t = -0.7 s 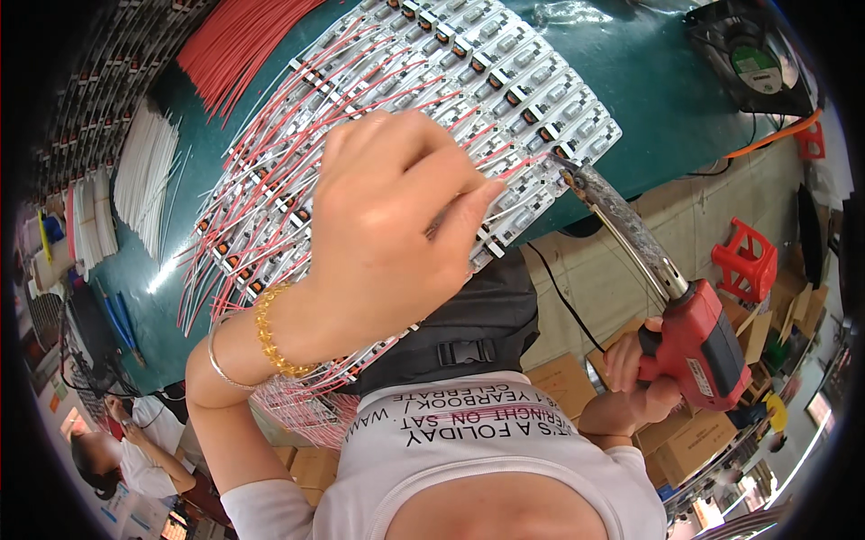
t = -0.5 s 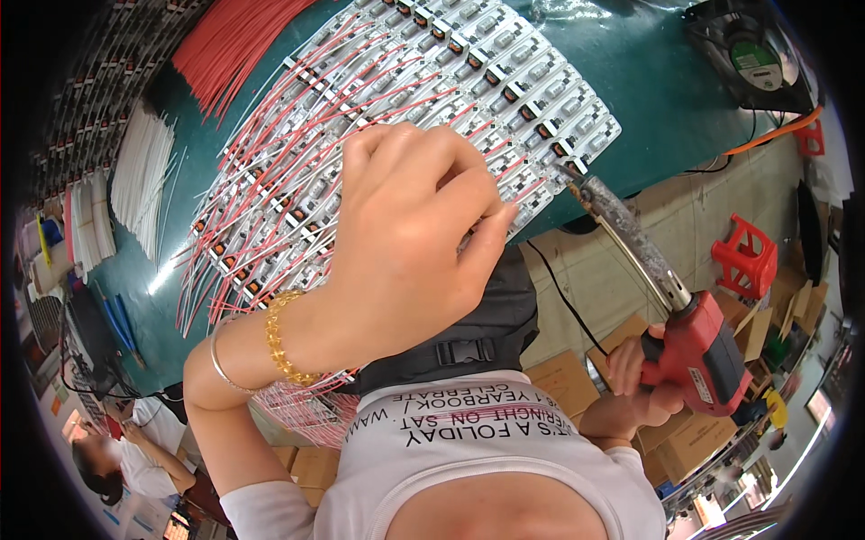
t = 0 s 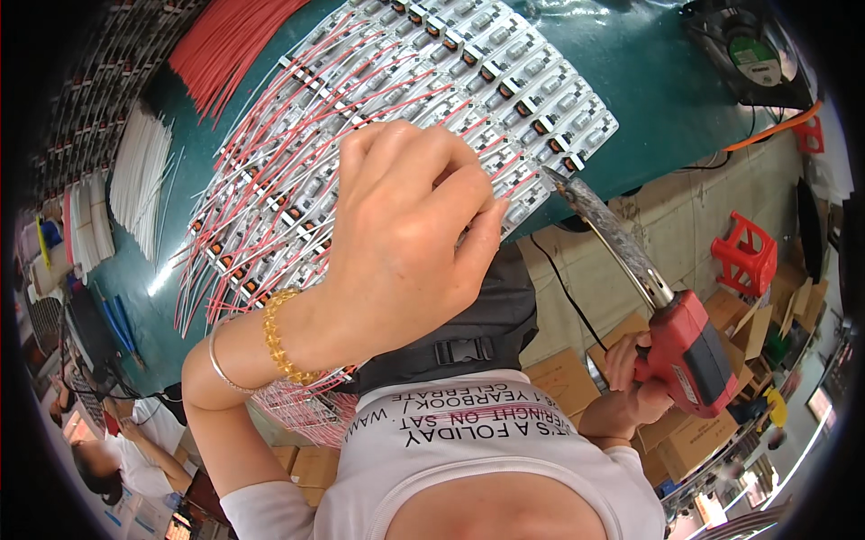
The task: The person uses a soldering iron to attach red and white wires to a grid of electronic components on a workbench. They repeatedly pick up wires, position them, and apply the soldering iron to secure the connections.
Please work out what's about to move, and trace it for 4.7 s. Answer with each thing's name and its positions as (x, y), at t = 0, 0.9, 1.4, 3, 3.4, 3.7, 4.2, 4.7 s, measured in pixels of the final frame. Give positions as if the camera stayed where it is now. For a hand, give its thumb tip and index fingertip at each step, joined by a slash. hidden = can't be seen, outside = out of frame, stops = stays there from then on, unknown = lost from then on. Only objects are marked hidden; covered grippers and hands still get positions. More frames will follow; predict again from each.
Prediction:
red soldering gun: (677, 332) (694, 327) (694, 321) (665, 336) (673, 335) (670, 335) (691, 337) (775, 327)
single red wire: hidden hidden outside (542, 192) (543, 193) (543, 194) (525, 202) hidden
left hand: (482, 206)/(474, 212) (273, 6)/outside (276, 8)/outside (512, 204)/(509, 207) (512, 206)/(509, 208) (510, 206)/(507, 208) (488, 180)/(475, 167) (363, 78)/(294, 45)
right hand: (656, 401)/(647, 325) (665, 397)/(665, 299) (666, 387)/(661, 296) (650, 398)/(639, 311) (658, 396)/(641, 324) (653, 400)/(636, 329) (662, 401)/(659, 305) (725, 415)/(722, 285)

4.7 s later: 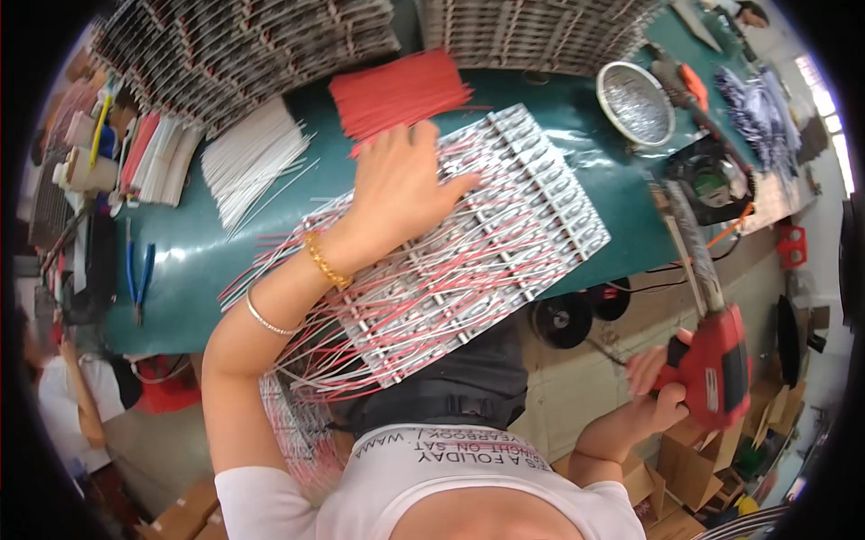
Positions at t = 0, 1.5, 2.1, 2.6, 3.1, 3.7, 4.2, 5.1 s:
red soldering gun: (714, 344) (731, 214) (694, 258) (683, 254) (663, 228) (661, 222) (668, 253) (725, 339)
circuit board panel with red and white wires: (453, 243) (460, 242) (468, 243) (250, 283) (261, 418) (247, 413) stops
unwired circuit board panel: hidden hidden hidden hidden hidden hidden outside (458, 248)
left hand: (465, 179)/(427, 136) (451, 165)/(435, 135) (461, 173)/(450, 146) (155, 293)/(138, 251) (215, 423)/(207, 407) unknown
right hand: (687, 404)/(673, 333) (737, 239)/(701, 208) (709, 291)/(676, 276) (699, 277)/(655, 258) (683, 250)/(631, 231) (674, 250)/(634, 230) (673, 277)/(643, 254) (701, 343)/(702, 309)

